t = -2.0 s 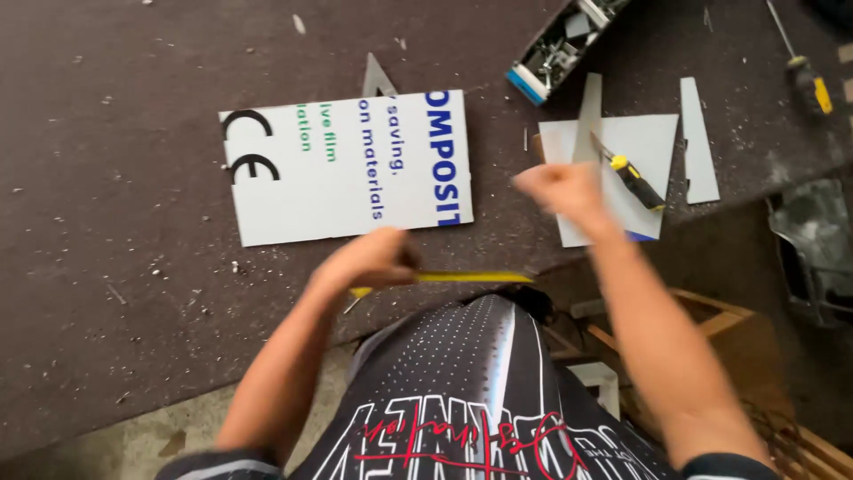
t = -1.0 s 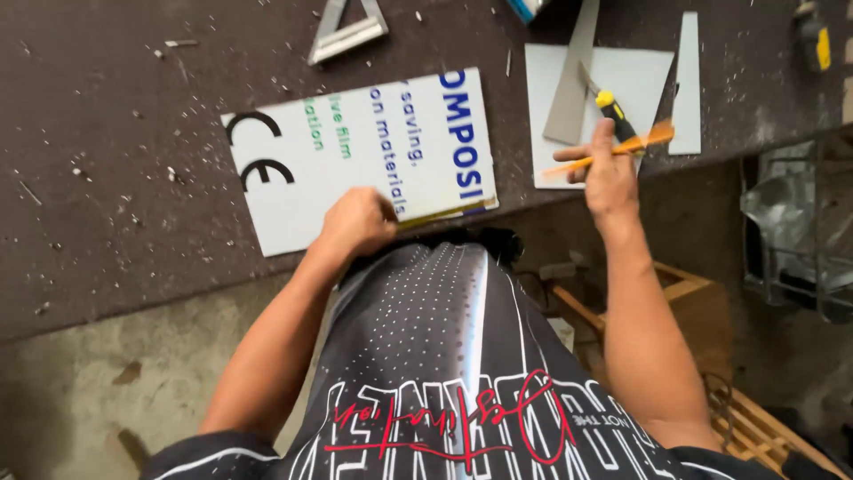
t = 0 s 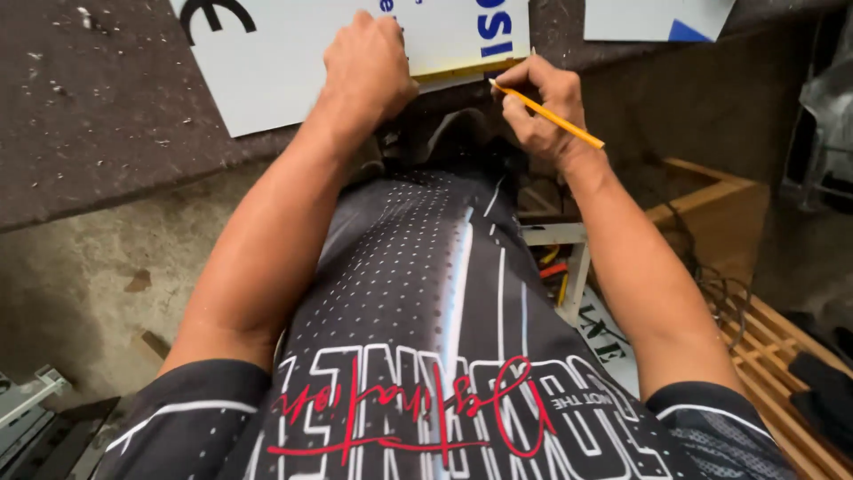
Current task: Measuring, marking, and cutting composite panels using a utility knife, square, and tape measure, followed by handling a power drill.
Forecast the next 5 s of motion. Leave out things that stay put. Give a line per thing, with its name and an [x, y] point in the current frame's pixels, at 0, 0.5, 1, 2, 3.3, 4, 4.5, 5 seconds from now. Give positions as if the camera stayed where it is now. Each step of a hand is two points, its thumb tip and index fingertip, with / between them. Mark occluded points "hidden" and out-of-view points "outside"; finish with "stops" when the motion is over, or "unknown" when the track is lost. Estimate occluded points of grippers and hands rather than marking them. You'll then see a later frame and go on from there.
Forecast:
yellow tape measure: [405, 77] [413, 88] [421, 89] [429, 82] [381, 29] [390, 39] stops
orange pencil: [548, 115] [558, 114] [561, 110] [567, 106] [609, 107] [559, 57] [546, 55] [548, 56]
left hand: [397, 73]/[390, 52] [396, 86]/[393, 66] [403, 89]/[400, 68] [414, 78]/[409, 62] [391, 36]/[384, 10] [389, 33]/[386, 34] stops
right hand: [507, 95]/[503, 85] [509, 90]/[512, 85] [511, 85]/[514, 82] [520, 81]/[526, 80] [552, 76]/[554, 76] [506, 23]/[510, 25] [494, 22]/[500, 22] [494, 26]/[501, 25]

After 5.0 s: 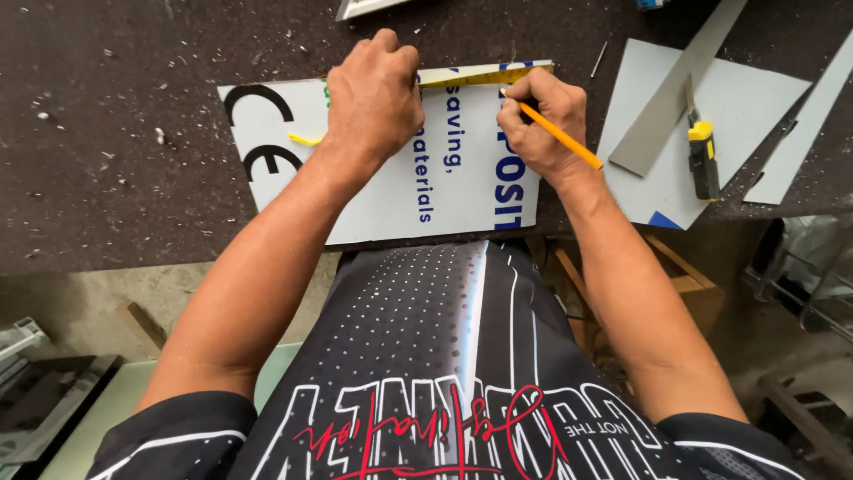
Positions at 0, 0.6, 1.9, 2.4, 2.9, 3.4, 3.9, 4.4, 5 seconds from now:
yellow tape measure: [408, 83] [171, 18] outside stops
orange pencil: [553, 131] [764, 11] hidden hidden hidden hidden hidden hidden hidden
long narrow metal tray of hardware: hidden outside outside [447, 13] [472, 49] [466, 80] [470, 59] [486, 45] [493, 52]
yellow and black utility knife: [702, 152] [702, 152] [702, 152] [717, 93] [609, 207] [580, 214] [575, 215] [572, 221] [571, 229]
left hand: [406, 80]/[404, 81] outside [509, 94]/outside [491, 100]/[401, 2] [501, 98]/[435, 7] [503, 94]/[433, 17] [505, 91]/[431, 14] [524, 104]/[459, 16] [530, 109]/[470, 16]
right hand: [508, 95]/[515, 96] [739, 28]/[793, 37] [449, 176]/[536, 110] [696, 134]/[743, 91] [535, 228]/[542, 225] [511, 237]/[518, 198] [511, 235]/[515, 199] [512, 243]/[518, 208] [510, 247]/[517, 212]

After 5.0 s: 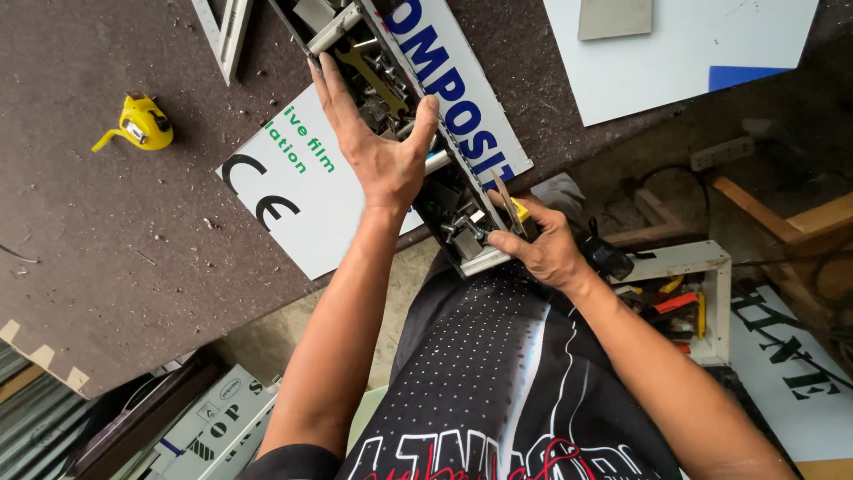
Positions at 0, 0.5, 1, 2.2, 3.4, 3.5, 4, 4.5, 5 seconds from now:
long narrow metal tray of hardware: [364, 73] [372, 71] [371, 49] [361, 55] [361, 55] [361, 55] [361, 55] [383, 77] [441, 67]
yellow and black utility knife: [516, 213] [514, 211] [515, 205] [442, 83] [439, 66] [433, 67] [496, 162] [542, 162] [479, 161]
left hand: [433, 102]/[322, 56] [439, 115]/[318, 61] [472, 234]/[413, 74] [468, 240]/[420, 95] [471, 237]/[410, 88] [470, 237]/[411, 89] [469, 230]/[400, 77] [465, 245]/[396, 108] [423, 281]/[371, 177]
right hand: [492, 240]/[491, 197] [492, 238]/[491, 198] [495, 235]/[495, 195] [436, 103]/[451, 63] [443, 93]/[448, 54] [431, 91]/[438, 52] [498, 202]/[498, 167] [493, 261]/[536, 229] [437, 254]/[495, 187]

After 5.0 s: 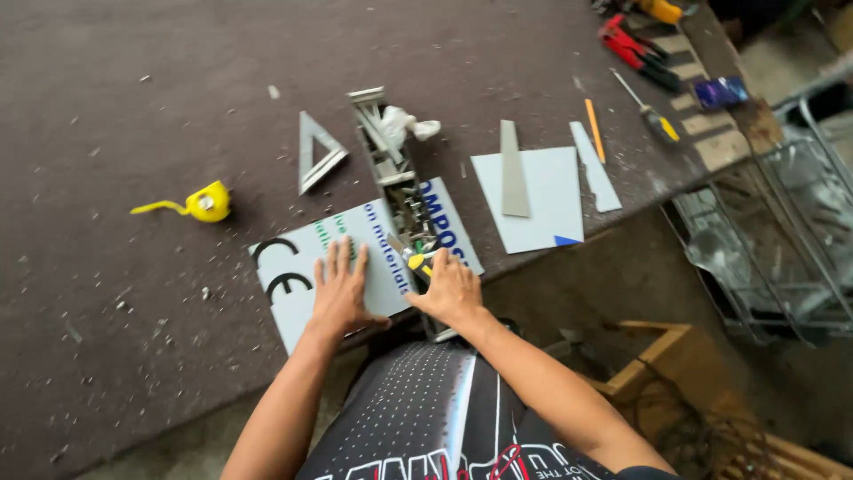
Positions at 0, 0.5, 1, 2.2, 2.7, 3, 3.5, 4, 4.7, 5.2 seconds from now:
white printed composite panel: [363, 263] [363, 263] [381, 261] [276, 264] [233, 295] [95, 284] [179, 285] stops
long narrow metal tray of hardware: [403, 200] [390, 87] [400, 89] [400, 89] [400, 89] [400, 89] [400, 89] [400, 89] [400, 89] hidden
yellow and black utility knife: [422, 264] [434, 133] [427, 110] [427, 110] [427, 110] [427, 110] [427, 110] hidden hidden hidden
narrow panel strip with blue lettering: hidden hidden hidden hidden [402, 172] [403, 234] [429, 261] [446, 278] [585, 226] [590, 220]
left hand: [384, 329]/[358, 244] [400, 332]/[380, 247] [393, 323]/[397, 248] [275, 204]/[251, 196] [217, 254]/[195, 241] [132, 309]/[135, 295] [365, 300]/[359, 280] [406, 301]/[400, 266] [552, 240]/[530, 215] [566, 238]/[544, 203]
right hand: [401, 296]/[442, 255] [433, 164]/[452, 122] [464, 199]/[439, 132] [286, 149]/[322, 138] [380, 141]/[386, 151] [380, 243]/[360, 238] [456, 259]/[461, 235] [511, 273]/[506, 271] [645, 224]/[630, 220] [636, 216]/[622, 207]

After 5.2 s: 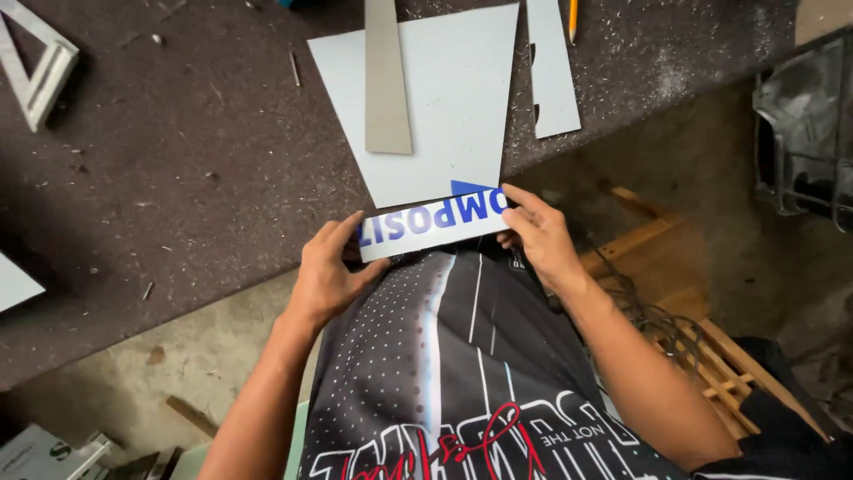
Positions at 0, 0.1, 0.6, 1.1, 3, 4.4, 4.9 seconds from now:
orange pencil: [573, 19] [573, 19] hidden hidden hidden [448, 220] [446, 223]
narrow panel strip with blue lettering: [433, 224] [434, 224] [442, 212] [443, 208] [443, 220] [437, 206] [440, 206]
left hand: [382, 262]/[359, 210] [385, 264]/[364, 211] [387, 251]/[380, 205] [386, 247]/[382, 200] [384, 247]/[384, 207] [387, 243]/[382, 198] [387, 238]/[384, 194]

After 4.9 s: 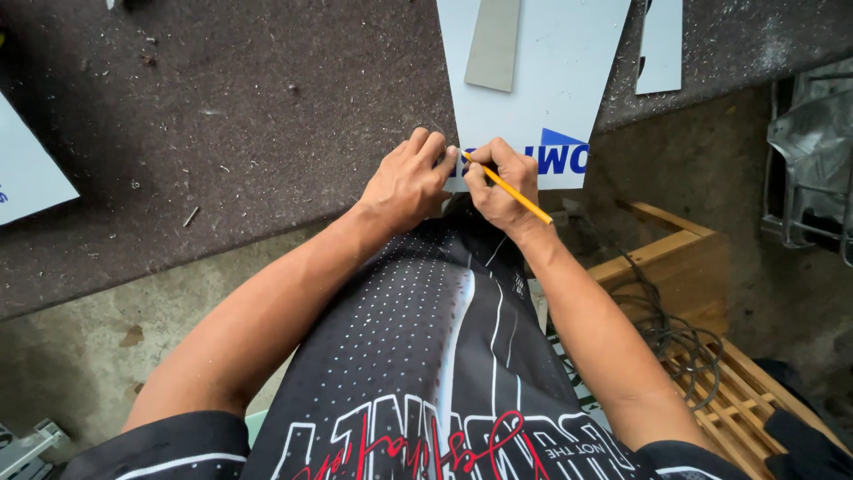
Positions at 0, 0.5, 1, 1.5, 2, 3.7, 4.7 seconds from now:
white printed composite panel: [24, 168] [24, 168] [24, 168] [24, 168] [24, 168] outside outside
orange pencil: [508, 188] [507, 186] [633, 143] [527, 101] stops
narrow panel strip with blue lettering: [509, 168] [508, 167] [500, 173] [306, 223] [306, 220] [225, 262] [225, 262]
metal triangle square: [126, 6] [126, 6] [126, 6] [126, 6] [126, 6] [126, 6] [66, 64]
left hand: [444, 195]/[453, 147] [446, 197]/[452, 147] [436, 195]/[453, 147] [279, 178]/[315, 161] [314, 248]/[270, 201] outside [72, 128]/[37, 104]
right hand: [475, 157]/[479, 159] [476, 158]/[479, 159] [592, 117]/[581, 131] [581, 77]/[590, 79] [535, 72]/[531, 89] [353, 299]/[366, 283] [366, 256]/[373, 229]

